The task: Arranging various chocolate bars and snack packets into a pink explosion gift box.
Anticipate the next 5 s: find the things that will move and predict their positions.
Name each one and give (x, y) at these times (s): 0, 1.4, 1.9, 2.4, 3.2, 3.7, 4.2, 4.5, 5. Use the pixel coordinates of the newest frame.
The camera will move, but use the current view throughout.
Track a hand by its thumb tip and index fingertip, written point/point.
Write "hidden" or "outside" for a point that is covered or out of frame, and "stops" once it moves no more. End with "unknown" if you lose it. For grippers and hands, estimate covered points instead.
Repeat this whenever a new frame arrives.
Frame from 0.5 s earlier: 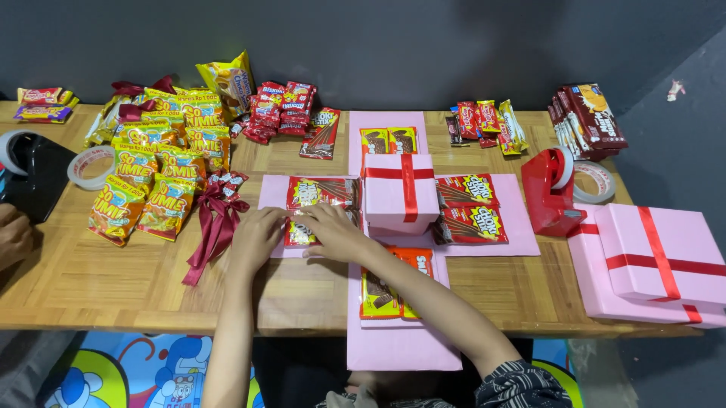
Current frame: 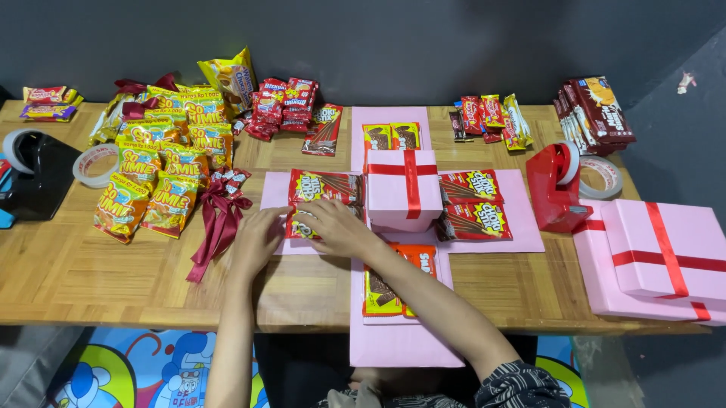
left hand: (281, 232)/(291, 209) (301, 227)/(283, 219) (281, 232)/(290, 219) (332, 238)/(336, 225) (354, 207)/(350, 183) (358, 178)/(349, 174) (377, 157)/(376, 128) (375, 153)/(359, 132) (351, 123)/(347, 114)
right hand: (309, 240)/(295, 217) (315, 234)/(308, 209) (310, 228)/(303, 218) (443, 229)/(440, 227) (449, 211)/(442, 182) (446, 200)/(442, 184) (396, 145)/(401, 125) (415, 149)/(422, 131) (434, 131)/(424, 132)

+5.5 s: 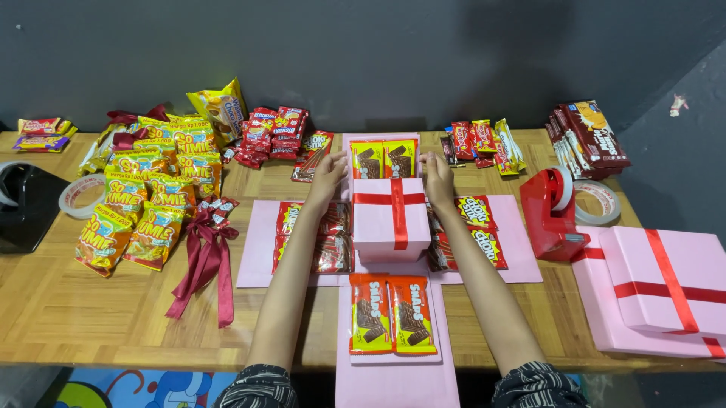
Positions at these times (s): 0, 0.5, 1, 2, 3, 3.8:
pink box flap with two Choki Stix packets: (311, 237) (311, 237) (311, 237) (312, 241) (350, 226) (346, 228)
pink box flap with two Snaps bars: (383, 161) (385, 168) (381, 170) (373, 177) stops
left hand: (345, 159)/(346, 150) (350, 168)/(354, 168) (335, 161)/(345, 160) (278, 207)/(279, 205) (335, 145)/(344, 132) (367, 162)/(376, 159)
right hand: (430, 154)/(415, 161) (413, 149)/(411, 140) (402, 154)/(396, 156) (393, 162)/(391, 161) (397, 162)/(394, 164) (382, 168)/(374, 153)

